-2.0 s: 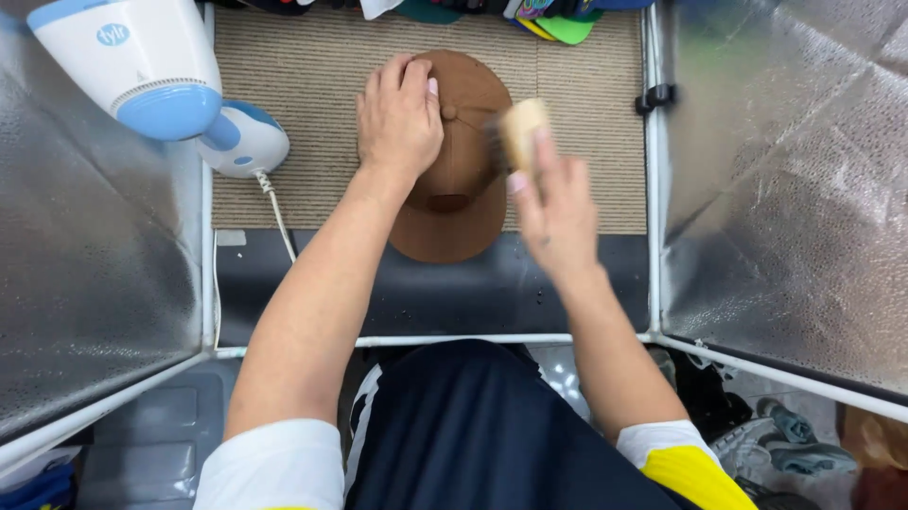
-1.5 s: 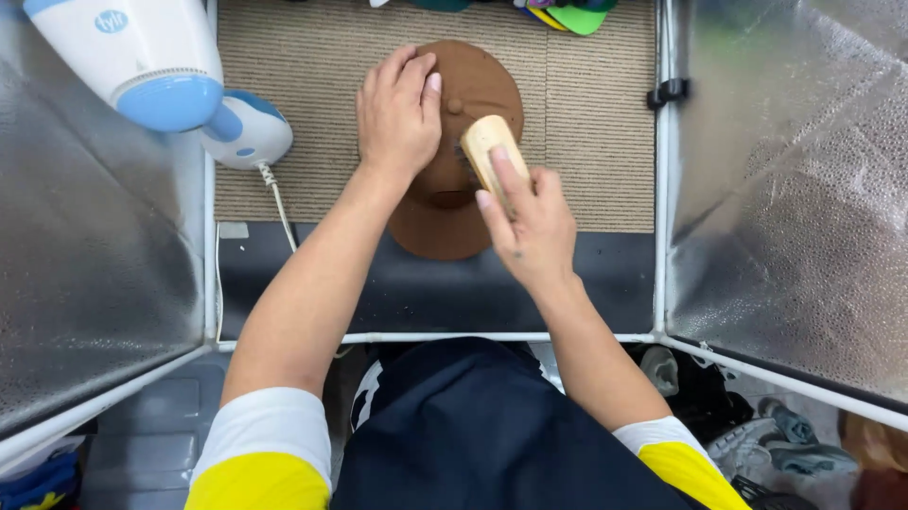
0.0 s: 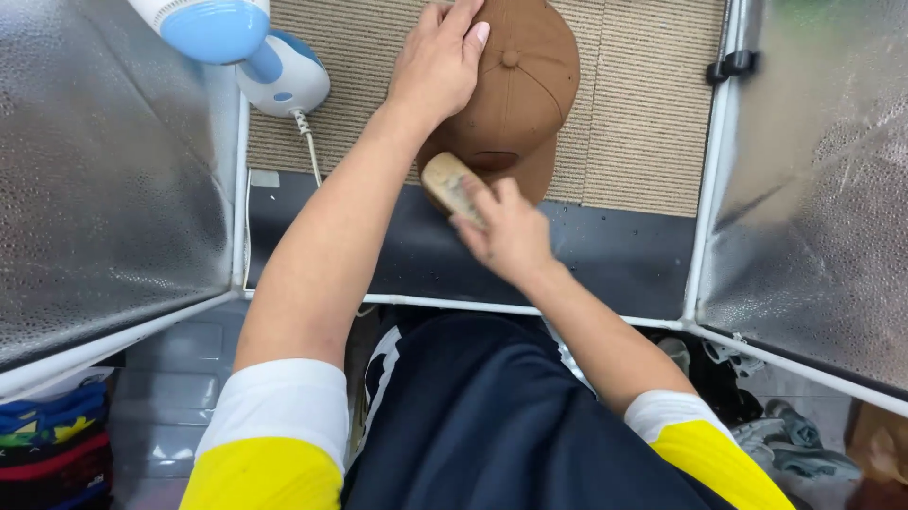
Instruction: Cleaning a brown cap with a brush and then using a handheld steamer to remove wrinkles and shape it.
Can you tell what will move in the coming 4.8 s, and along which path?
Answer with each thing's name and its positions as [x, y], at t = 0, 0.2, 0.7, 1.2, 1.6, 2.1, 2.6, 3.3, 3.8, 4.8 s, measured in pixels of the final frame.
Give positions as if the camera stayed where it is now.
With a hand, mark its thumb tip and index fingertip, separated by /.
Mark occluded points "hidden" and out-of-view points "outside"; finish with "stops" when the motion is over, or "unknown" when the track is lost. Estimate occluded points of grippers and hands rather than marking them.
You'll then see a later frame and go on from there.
wooden bristle brush: [457, 191] [458, 192] [522, 191] [538, 56] [552, 74] [584, 74] [593, 85] [582, 99] [554, 0] [515, 14]
left hand: [482, 26]/outside [483, 23]/outside [480, 20]/outside [502, 118]/[487, 66] [500, 129]/[486, 73] stops
right hand: [459, 233]/[464, 192] [451, 244]/[449, 201] [532, 221]/[534, 189] [542, 107]/[563, 60] [572, 99]/[598, 55] [579, 107]/[601, 65] [587, 111]/[607, 73] [589, 111]/[602, 85] [564, 21]/outside [535, 34]/outside

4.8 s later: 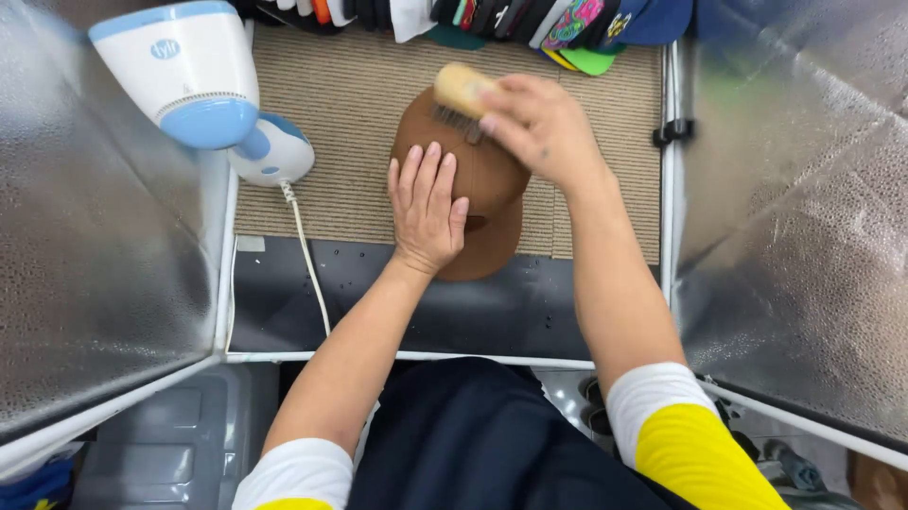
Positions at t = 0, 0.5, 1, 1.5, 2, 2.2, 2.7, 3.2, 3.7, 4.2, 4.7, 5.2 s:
wooden bristle brush: [470, 99] [475, 104] [504, 74] [457, 80] [449, 64] [434, 72] [402, 91] [446, 53] [455, 52] [494, 85] [482, 126] [451, 131]
left hand: [459, 195]/[447, 151] [458, 196]/[447, 152] [457, 197]/[445, 151] [514, 133]/[463, 66] [442, 103]/[455, 58] [379, 113]/[376, 110] [412, 83]/[402, 73] [448, 62]/[436, 52] [456, 70]/[446, 63] [488, 97]/[490, 74] [474, 151]/[460, 115] [444, 168]/[429, 123]
right hand: [487, 115]/[481, 87] [502, 113]/[499, 84] [513, 94]/[509, 80] [460, 148]/[487, 122] [473, 183]/[477, 172] [471, 178]/[474, 166] [472, 179]/[474, 166] [472, 180]/[473, 170] [472, 181]/[473, 172] [472, 181]/[472, 170] [527, 99]/[523, 101] [484, 84]/[477, 70]

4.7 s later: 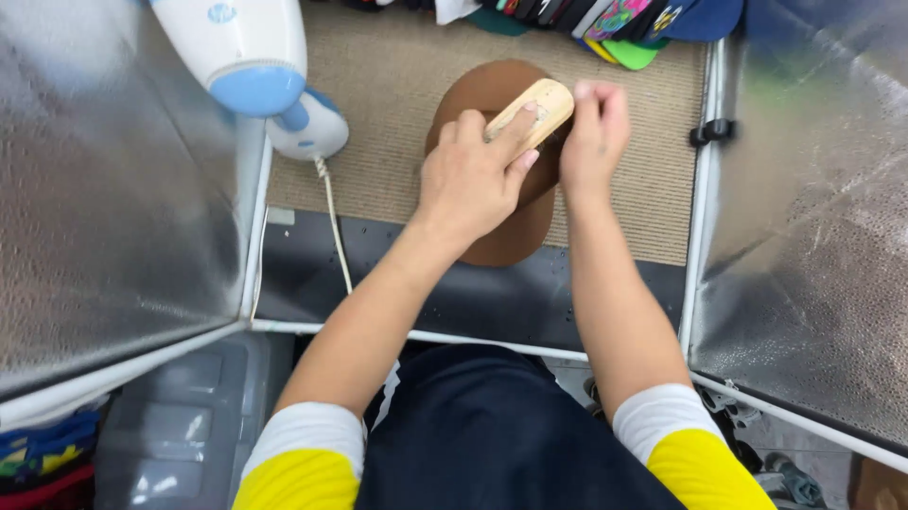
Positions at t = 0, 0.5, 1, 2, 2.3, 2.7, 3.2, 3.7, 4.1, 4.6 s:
wooden bristle brush: [528, 120] [496, 124] [448, 119] [439, 114] [413, 149] [502, 165] [507, 162] [476, 194] [514, 178] [452, 177]
left hand: [518, 145]/[506, 109] [486, 160]/[475, 115] [447, 163]/[429, 123] [447, 154]/[428, 118] [416, 149]/[398, 121] [517, 207]/[489, 160] [518, 205]/[491, 159] [491, 219]/[453, 190] [525, 214]/[501, 173] [469, 203]/[434, 171]
right hand: [572, 96]/[567, 99] [529, 80]/[522, 66] [534, 78]/[527, 64] [537, 78]/[532, 69] stops

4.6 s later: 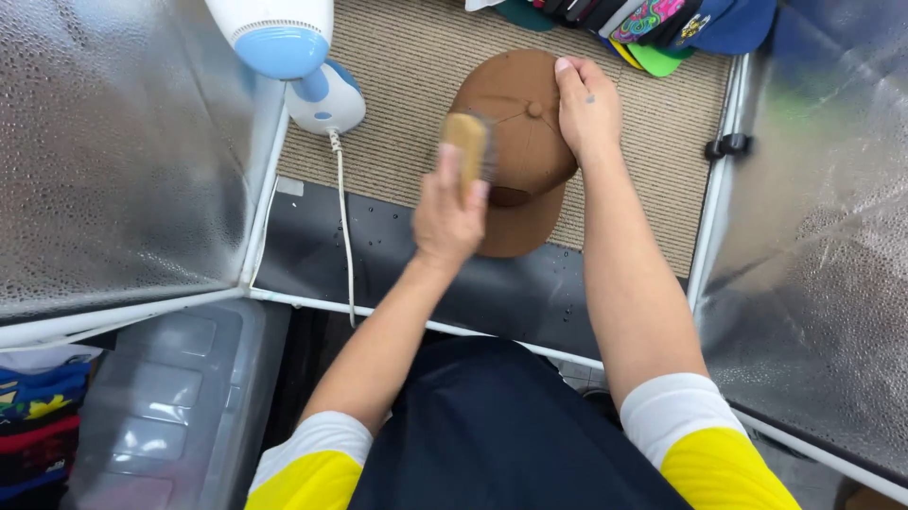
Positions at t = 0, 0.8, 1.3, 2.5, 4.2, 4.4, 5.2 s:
wooden bristle brush: [467, 159] [554, 199] [611, 187] [561, 143] [546, 226] [578, 230] [516, 249]
left hand: [481, 187]/[449, 151] [517, 272]/[532, 237] [532, 66]/[541, 50] [532, 68]/[538, 55] [531, 67]/[528, 75] [533, 66]/[531, 73] [530, 70]/[538, 55]
right hand: [563, 63]/[559, 62] [536, 213]/[577, 175] [586, 198]/[629, 175] [549, 172]/[577, 140] [552, 251]/[553, 221] [566, 260]/[577, 234] [524, 268]/[526, 242]

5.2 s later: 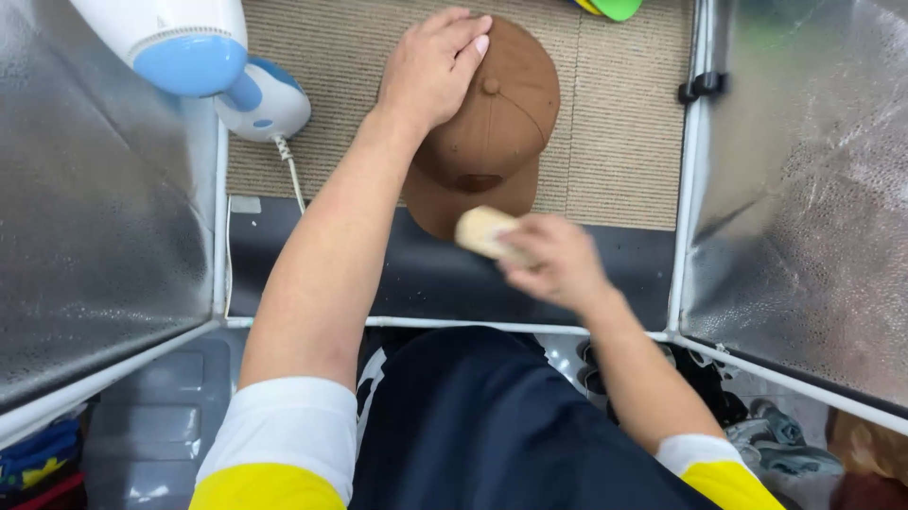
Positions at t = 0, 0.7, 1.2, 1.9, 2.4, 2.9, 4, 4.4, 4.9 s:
wooden bristle brush: [495, 237] [448, 242] [515, 167] [641, 144] [643, 153] stops
brown baseball cap: [482, 127] [482, 127] [482, 127] [482, 127] [482, 125] [479, 124] [483, 118] [503, 38] [499, 29]
left hand: [480, 38]/[487, 19] [482, 36]/[487, 17] [476, 37]/[477, 8] [460, 28]/[452, 4] [446, 83]/[395, 85] [443, 63]/[419, 73] [426, 98]/[411, 89] outside outside
right hand: [506, 252]/[504, 226] [470, 262]/[470, 239] [524, 194]/[543, 156] [623, 173]/[633, 139] [532, 98]/[547, 88] [530, 67]/[530, 67] [544, 97]/[547, 79] [563, 12]/[580, 1] outside

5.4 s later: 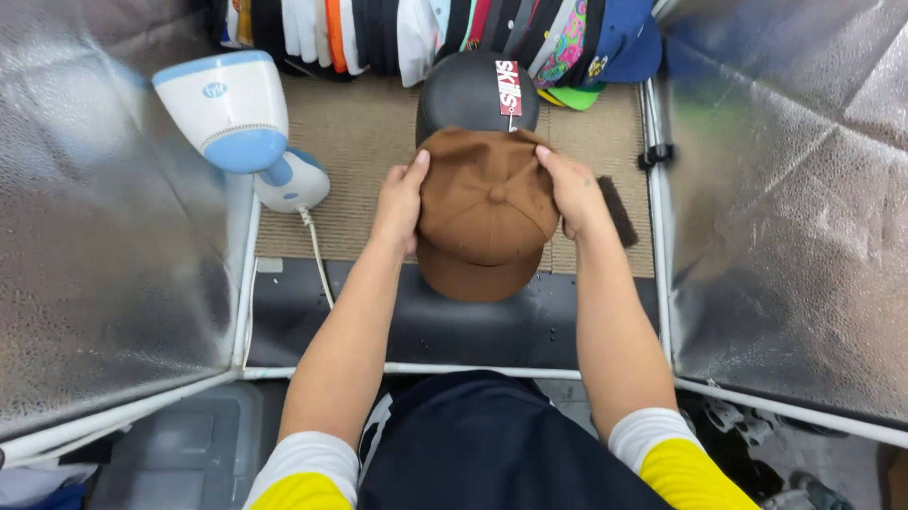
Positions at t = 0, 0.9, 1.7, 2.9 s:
brown baseball cap: [485, 213] [486, 262] [482, 281] [484, 253]
left hand: [431, 144]/[426, 159] [483, 234]/[481, 238] [471, 258]/[455, 250] [420, 226]/[427, 213]
right hand: [535, 143]/[533, 150] [552, 191]/[525, 173] [515, 238]/[518, 228] [580, 234]/[518, 215]

